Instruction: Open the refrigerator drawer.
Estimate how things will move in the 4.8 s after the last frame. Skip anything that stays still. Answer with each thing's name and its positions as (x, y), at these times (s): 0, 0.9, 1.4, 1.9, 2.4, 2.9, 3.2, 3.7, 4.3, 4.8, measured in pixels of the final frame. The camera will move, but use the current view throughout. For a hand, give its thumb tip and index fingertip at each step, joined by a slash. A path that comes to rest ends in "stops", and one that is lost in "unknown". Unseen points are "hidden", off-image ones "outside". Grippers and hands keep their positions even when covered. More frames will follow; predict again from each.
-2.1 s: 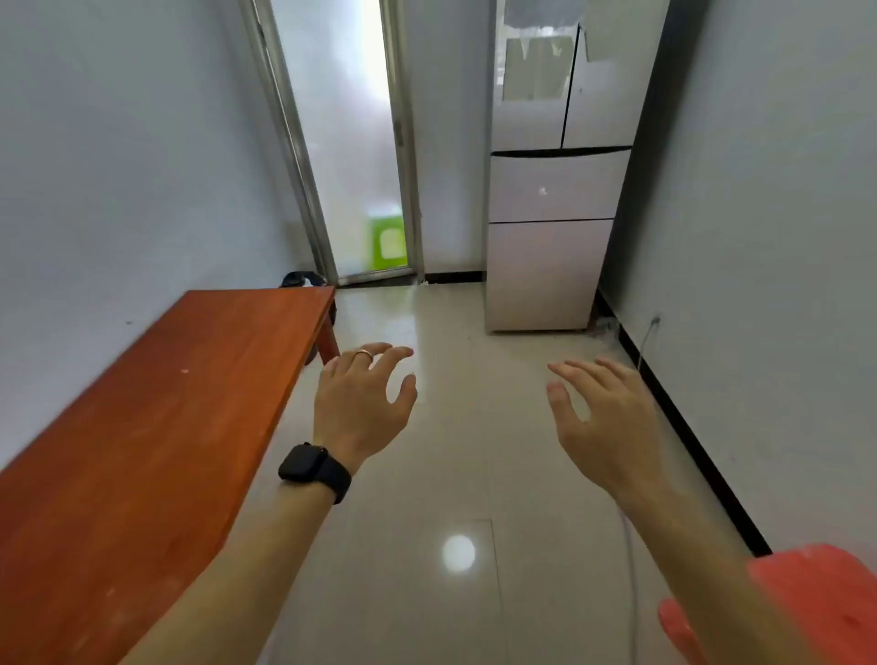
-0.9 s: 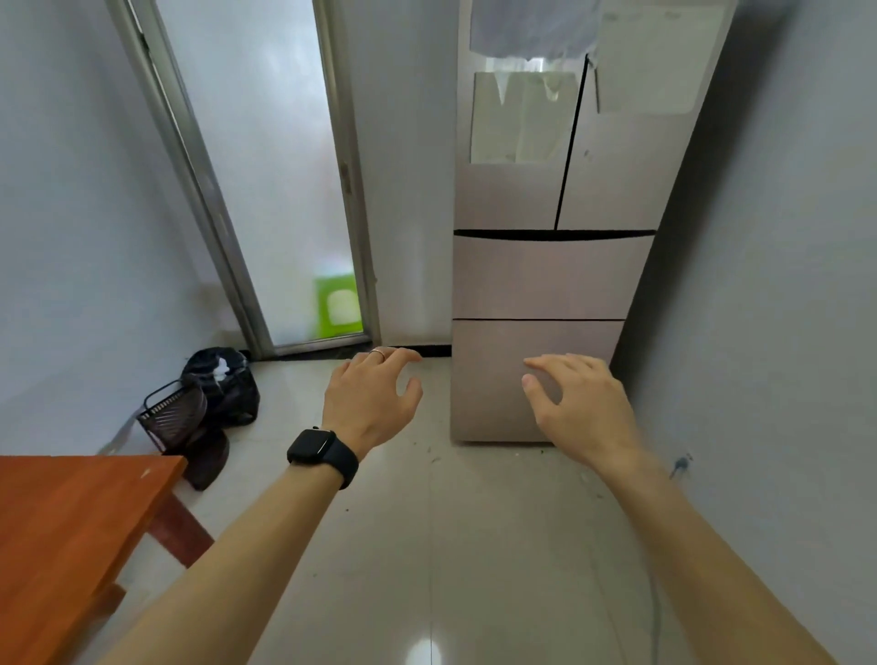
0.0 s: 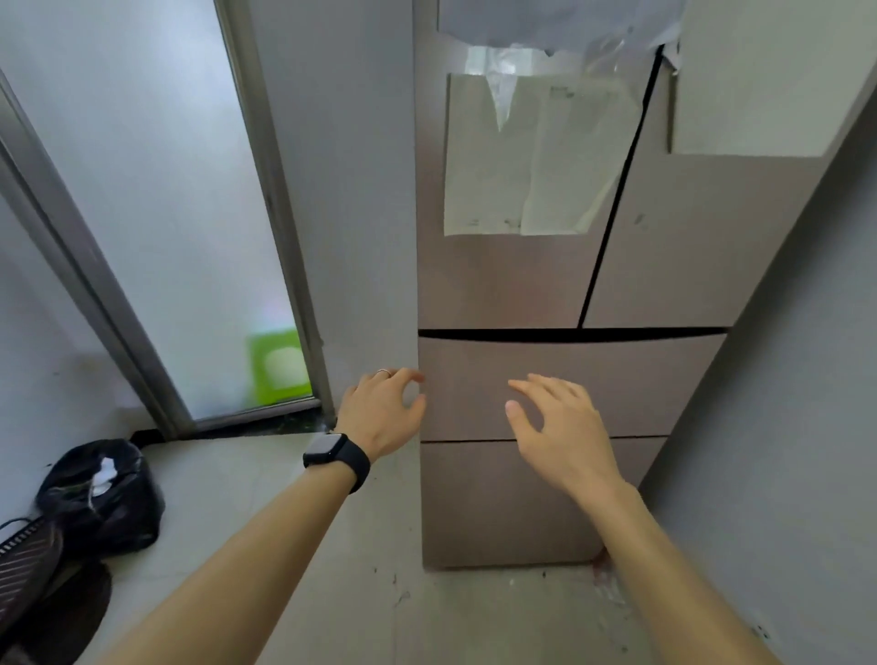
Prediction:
middle refrigerator door: (562, 385) (556, 383) (583, 394) (594, 461) (743, 508) (833, 492) (849, 481) (753, 409) stops
clear plastic refrigerator drawer: hidden hidden (574, 337) (574, 337) (574, 337) (574, 337) (574, 337) (574, 337) (564, 354) (557, 363)
left hand: (423, 393)/(422, 377) (421, 324)/(421, 331) (464, 330)/(461, 328) (576, 348)/(610, 322) (614, 333)/(643, 301) (627, 350)/(648, 307) (633, 350)/(648, 306) (613, 343)/(634, 309) (552, 318)/(577, 299) (554, 319)/(579, 297)
right hand: (513, 402)/(513, 379) (471, 286)/(474, 248) (496, 349)/(508, 346) (575, 398)/(598, 380) (733, 461)/(775, 432) (856, 477)/outside (876, 470)/outside (707, 436)/(723, 408) (541, 362)/(538, 359) (557, 355)/(543, 356)

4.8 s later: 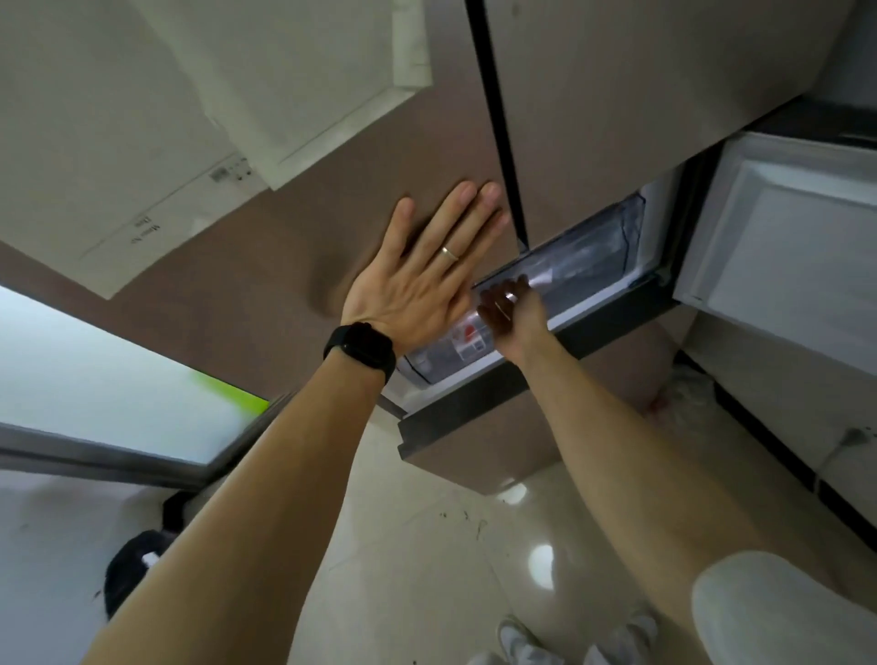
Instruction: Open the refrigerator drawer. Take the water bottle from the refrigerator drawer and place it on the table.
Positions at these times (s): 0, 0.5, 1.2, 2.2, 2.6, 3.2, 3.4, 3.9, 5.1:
clear plastic refrigerator drawer: (521, 295) (547, 348) (576, 373) stops
water bottle with red label: hidden (462, 350) (462, 350) (495, 383) (501, 380) (484, 375) (505, 389) (492, 408) (476, 456)
water bottle with red label: hidden (476, 375) (476, 375) (536, 437) (535, 434) (572, 386) (579, 377) (555, 391) (605, 367)
left hand: (475, 272)/(502, 211) (474, 273)/(503, 204) (475, 270)/(501, 201) (542, 392)/(518, 343) (543, 395)/(511, 348) (525, 348)/(441, 338) (544, 367)/(469, 350) (505, 413)/(471, 353) (496, 406)/(431, 399)
right hand: (517, 277)/(499, 283) (591, 336)/(559, 366) (610, 443)/(604, 449) (564, 429)/(581, 409) (558, 424)/(579, 388) (566, 360)/(593, 341) (560, 341)/(586, 324) (524, 410)/(534, 348) (593, 394)/(618, 333)

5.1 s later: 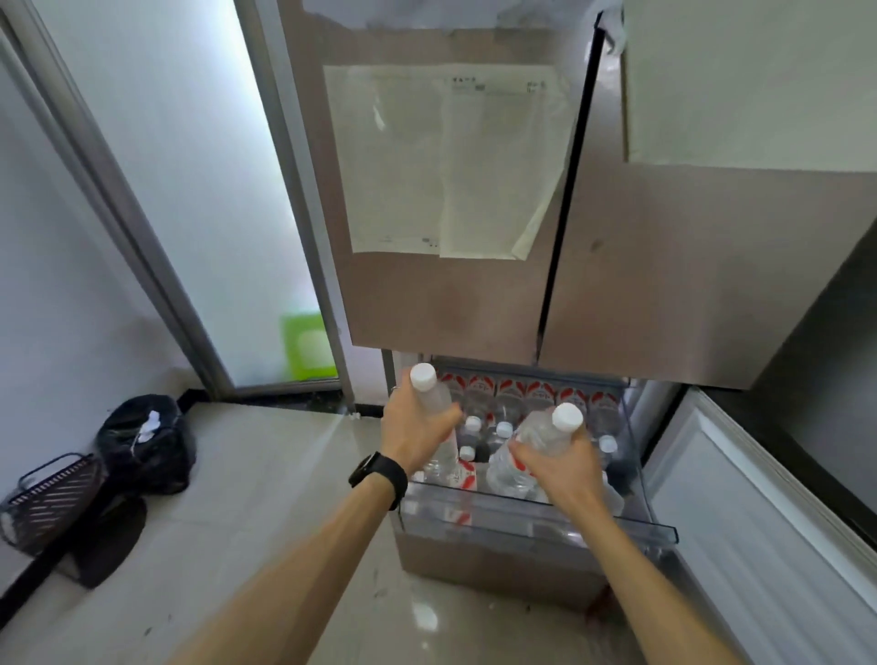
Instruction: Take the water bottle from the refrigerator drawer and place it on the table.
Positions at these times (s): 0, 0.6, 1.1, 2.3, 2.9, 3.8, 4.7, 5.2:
water bottle with red label: (434, 422) outside hidden hidden hidden hidden hidden hidden
water bottle with red label: (532, 450) outside outside hidden hidden hidden hidden hidden
left hand: (460, 410)/(433, 385) outside unknown
right hand: (511, 444)/(545, 426) outside unknown

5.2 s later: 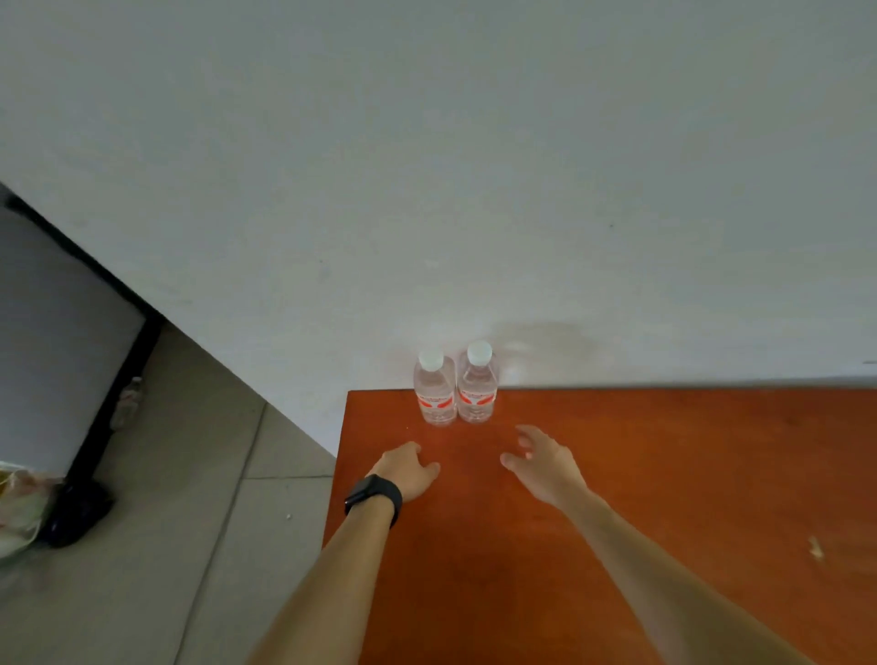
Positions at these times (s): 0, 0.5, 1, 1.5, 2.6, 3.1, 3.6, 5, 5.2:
left hand: (441, 461)/(419, 443) (651, 616)/(629, 572) unknown
right hand: (503, 453)/(517, 421) outside/(735, 658) unknown

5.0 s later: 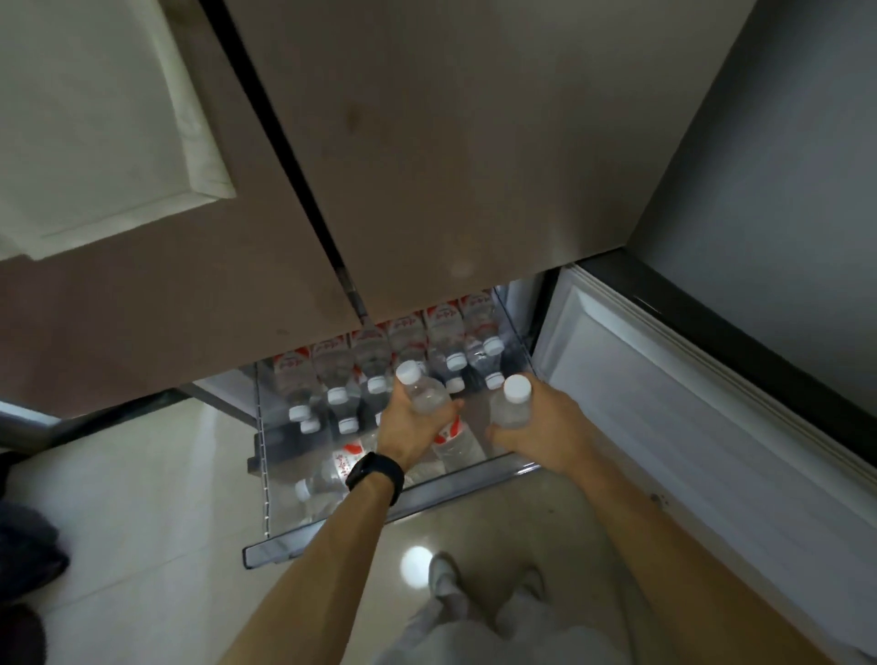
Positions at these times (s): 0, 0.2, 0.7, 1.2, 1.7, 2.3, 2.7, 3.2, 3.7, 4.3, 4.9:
water bottle with red label: (438, 415) (441, 413) (408, 416) outside hidden hidden hidden hidden hidden hidden hidden
water bottle with red label: (510, 415) (513, 406) (513, 401) outside hidden hidden hidden hidden hidden hidden hidden
left hand: (462, 402)/(427, 380) (458, 406)/(432, 379) (445, 412)/(394, 382) outside unknown
right hand: (487, 433)/(507, 397) (487, 421)/(515, 388) (489, 417)/(515, 381) outside unknown

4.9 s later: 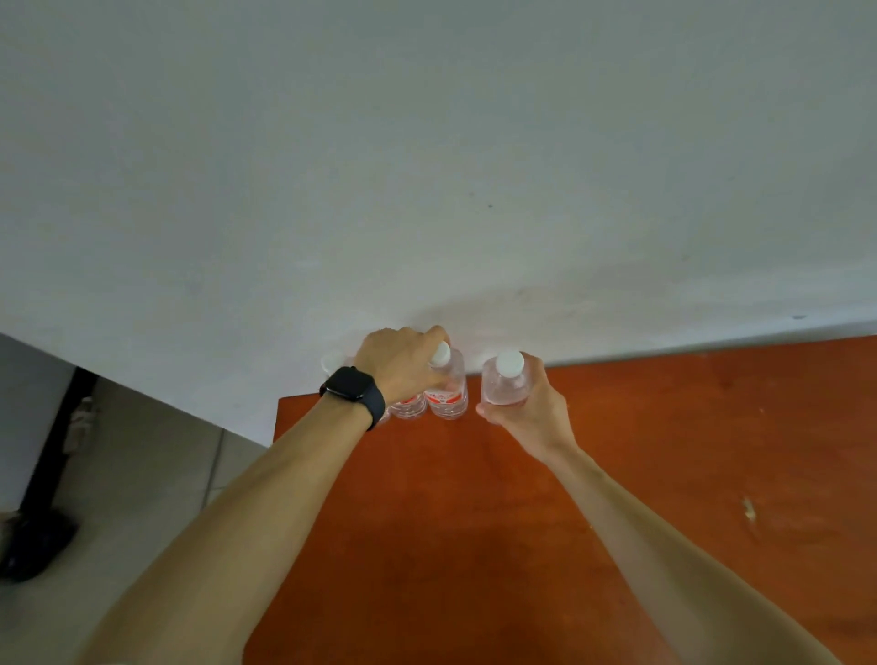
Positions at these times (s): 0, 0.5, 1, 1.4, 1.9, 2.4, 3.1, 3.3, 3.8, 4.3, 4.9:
water bottle with red label: (445, 383) (441, 376) (441, 377) (438, 375) (430, 353) (430, 353) hidden hidden hidden hidden hidden
water bottle with red label: (504, 385) (484, 371) (485, 371) (482, 371) (469, 345) (469, 345) hidden hidden hidden hidden hidden
left hand: (459, 361)/(439, 337) (450, 361)/(429, 336) (450, 362)/(428, 341) (453, 365)/(435, 338) (584, 405)/(581, 363) unknown
right hand: (478, 407)/(511, 355) (466, 404)/(491, 343) (480, 397)/(496, 351) (473, 402)/(498, 351) (644, 456)/(640, 413) unknown

